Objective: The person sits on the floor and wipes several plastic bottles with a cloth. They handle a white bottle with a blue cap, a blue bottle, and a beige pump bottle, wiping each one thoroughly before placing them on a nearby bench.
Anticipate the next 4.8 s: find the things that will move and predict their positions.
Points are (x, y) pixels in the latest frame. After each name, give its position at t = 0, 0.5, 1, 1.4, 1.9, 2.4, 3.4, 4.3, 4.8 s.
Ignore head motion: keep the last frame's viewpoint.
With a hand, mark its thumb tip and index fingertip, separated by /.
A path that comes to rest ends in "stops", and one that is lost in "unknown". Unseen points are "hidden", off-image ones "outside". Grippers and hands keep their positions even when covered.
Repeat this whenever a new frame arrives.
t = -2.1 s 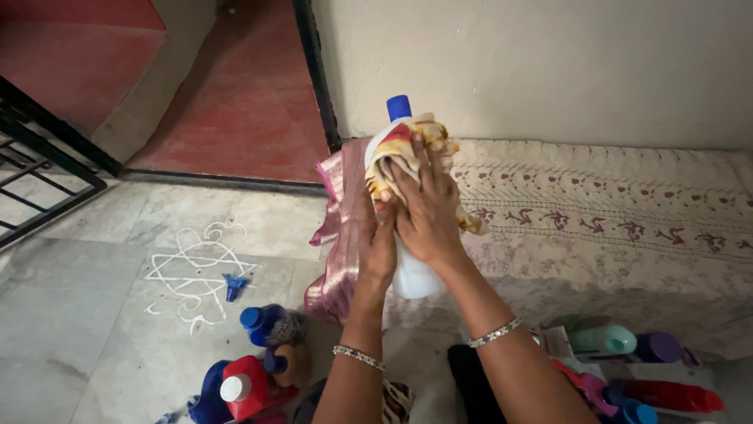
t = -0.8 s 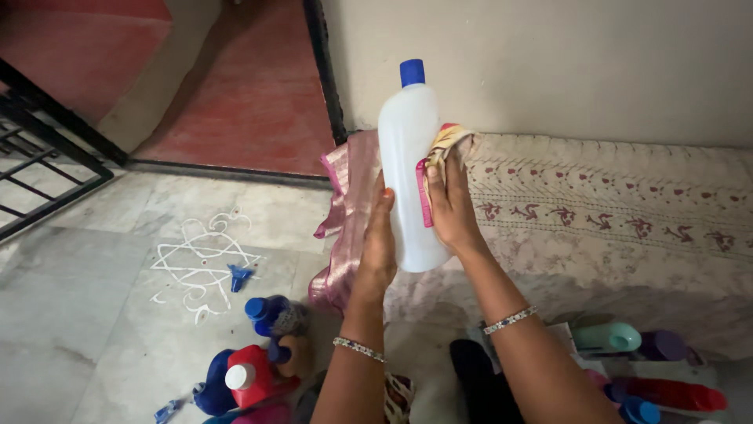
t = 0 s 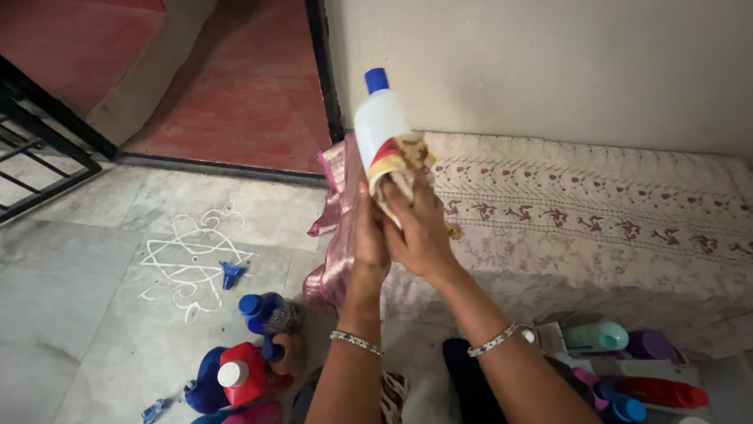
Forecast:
white Lizol bottle with blue cap: (389, 159) (381, 153) (384, 164) (386, 163) (372, 162) (361, 150) (456, 160) (483, 140) (479, 128)
yellow and red patterned cloth: (400, 163) (396, 159) (406, 161) (430, 177) (426, 181) (417, 216) (493, 181) (536, 134) (525, 122)
left hand: (360, 190)/(386, 175) (359, 190)/(380, 170) (399, 194)/(378, 166) (404, 193)/(372, 162) (403, 202)/(364, 176) (411, 203)/(351, 183) (459, 232)/(425, 176) (455, 179)/(438, 142) (450, 175)/(438, 130)
right hand: (382, 215)/(384, 179) (383, 217)/(383, 178) (398, 193)/(403, 154) (430, 172)/(415, 168) (431, 178)/(415, 174) (426, 194)/(405, 201) (454, 185)/(477, 159) (501, 155)/(528, 122) (496, 142)/(526, 113)

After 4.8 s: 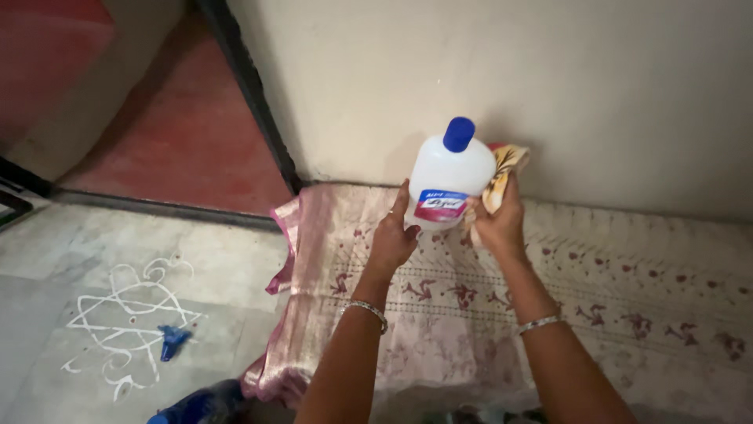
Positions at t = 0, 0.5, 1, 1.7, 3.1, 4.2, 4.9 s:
white Lizol bottle with blue cap: (449, 180) (462, 176) (449, 185) (480, 181) (471, 202) (478, 166) (462, 165)
yellow and red patterned cloth: (502, 177) (508, 189) (505, 194) (531, 190) (523, 204) (535, 178) (438, 242)
left hand: (417, 231)/(403, 181) (427, 231)/(398, 175) (435, 227)/(392, 176) (461, 219)/(417, 170) (461, 222)/(430, 185) (469, 194)/(430, 152) (386, 278)/(366, 250)
right hand: (469, 198)/(504, 165) (467, 209)/(499, 177) (459, 217)/(498, 179) (487, 210)/(518, 178) (481, 225)/(515, 189) (502, 184)/(526, 168) (432, 239)/(444, 226)

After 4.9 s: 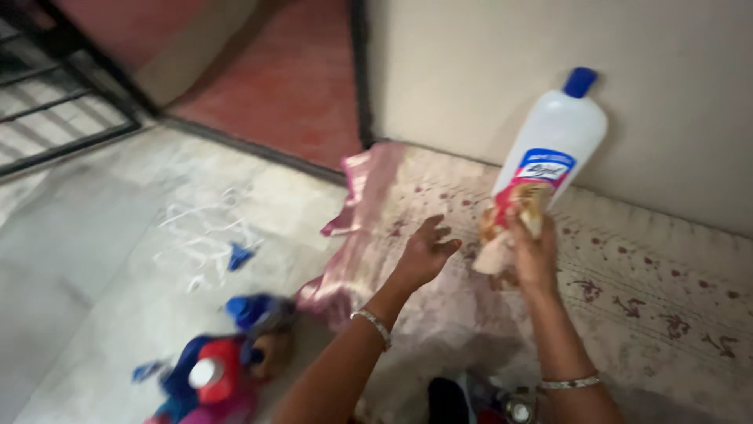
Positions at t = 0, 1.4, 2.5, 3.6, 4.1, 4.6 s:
yellow and red patterned cloth: (514, 218) (333, 280) (454, 242) (442, 229) (438, 217) (462, 215)
blue fabric conditioner bottle: (260, 313) (258, 276) (417, 302) (412, 317) (400, 308) (415, 314)
left hand: (457, 241)/(440, 215) (248, 274)/(228, 258) (391, 214)/(403, 216) (409, 236)/(414, 207) (412, 236)/(407, 202) (416, 247)/(429, 213)
right hand: (512, 212)/(523, 205) (333, 281)/(332, 259) (434, 261)/(448, 241) (421, 227)/(433, 224) (430, 242)/(438, 204) (464, 219)/(457, 214)

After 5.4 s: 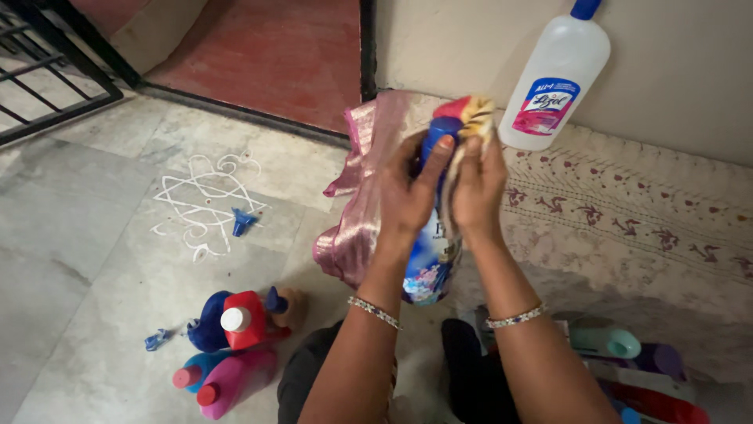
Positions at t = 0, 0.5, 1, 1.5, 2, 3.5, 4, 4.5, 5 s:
yellow and red patterned cloth: (471, 124) (459, 141) (437, 166) (439, 161) (460, 144) (436, 149) (437, 159) stops
blue fabric conditioner bottle: (433, 224) (423, 206) (404, 192) (409, 192) (429, 193) (415, 184) (408, 185) (403, 184) (408, 188)
left hand: (446, 144)/(435, 132) (431, 137)/(424, 127) (380, 132)/(376, 122) (387, 139)/(381, 125) (421, 140)/(416, 122) (380, 142)/(392, 136) (351, 143)/(376, 126) (342, 144)/(367, 124) (356, 144)/(378, 128)
right hand: (477, 137)/(468, 124) (457, 155)/(457, 131) (444, 170)/(431, 154) (451, 167)/(431, 155) (465, 149)/(453, 135) (435, 162)/(430, 146) (448, 164)/(435, 156) (447, 167)/(439, 164) (445, 163)/(430, 163)

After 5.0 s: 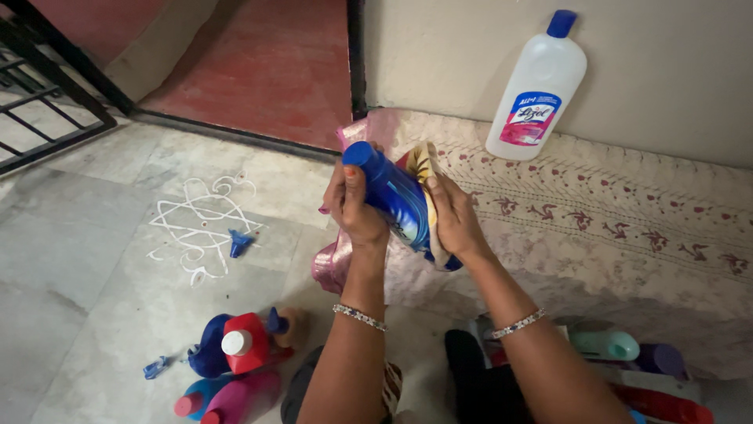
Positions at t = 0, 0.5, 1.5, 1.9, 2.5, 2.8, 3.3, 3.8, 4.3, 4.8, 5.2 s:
yellow and red patterned cloth: (424, 174) (420, 169) (442, 159) (439, 140) (441, 153) (442, 160) (441, 168) (437, 162) (439, 153) (444, 149) (437, 145)
blue fabric conditioner bottle: (399, 205) (407, 213) (430, 229) (423, 211) (417, 201) (415, 200) (403, 199) (408, 203) (423, 210) (431, 214) (429, 215)
left hand: (347, 165)/(368, 148) (377, 165)/(388, 147) (390, 166)/(399, 168) (410, 169)/(411, 151) (390, 169)/(397, 151) (372, 167)/(394, 153) (343, 174)/(371, 149) (370, 175)/(385, 150) (406, 176)/(408, 144) (409, 169)/(404, 158) (411, 172)/(407, 160)
right hand: (434, 179)/(420, 179) (424, 178)/(411, 162) (413, 183)/(430, 154) (438, 174)/(434, 142) (448, 164)/(438, 159) (449, 165)/(440, 167) (446, 167)/(440, 172) (445, 167)/(435, 165) (448, 163)/(437, 160) (440, 163)/(439, 140) (431, 173)/(430, 153)

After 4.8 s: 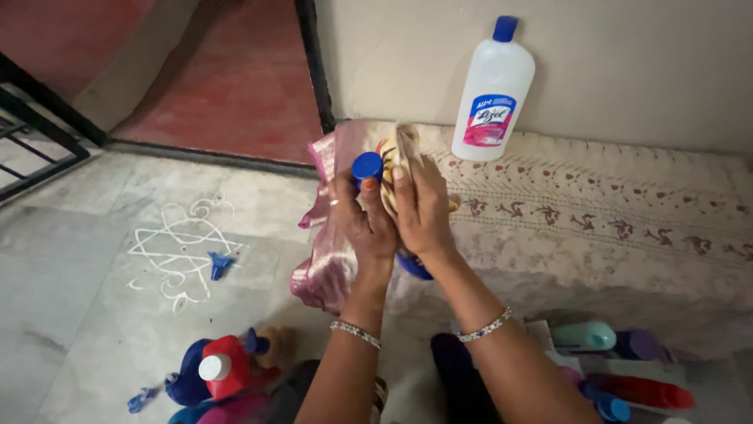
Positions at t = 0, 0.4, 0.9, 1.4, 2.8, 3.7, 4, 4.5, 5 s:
yellow and red patterned cloth: (402, 155) (395, 152) (400, 157) (405, 170) (404, 177) (385, 174) (371, 176) (367, 175) (387, 174)
blue fabric conditioner bottle: (397, 220) (394, 221) (391, 223) (388, 215) (380, 215) (370, 192) (367, 204) (375, 210) (366, 202)
left hand: (369, 178)/(367, 168) (372, 181)/(370, 169) (367, 175)/(368, 171) (355, 178)/(362, 175) (325, 186)/(347, 170) (340, 167)/(337, 154) (314, 180)/(328, 160) (314, 184)/(346, 161) (311, 190)/(334, 163)
right hand: (399, 169)/(398, 147) (391, 180)/(390, 160) (399, 175)/(396, 155) (413, 171)/(399, 165) (396, 193)/(397, 175) (366, 211)/(395, 153) (364, 210)/(375, 150) (366, 192)/(370, 158) (389, 189)/(389, 159)

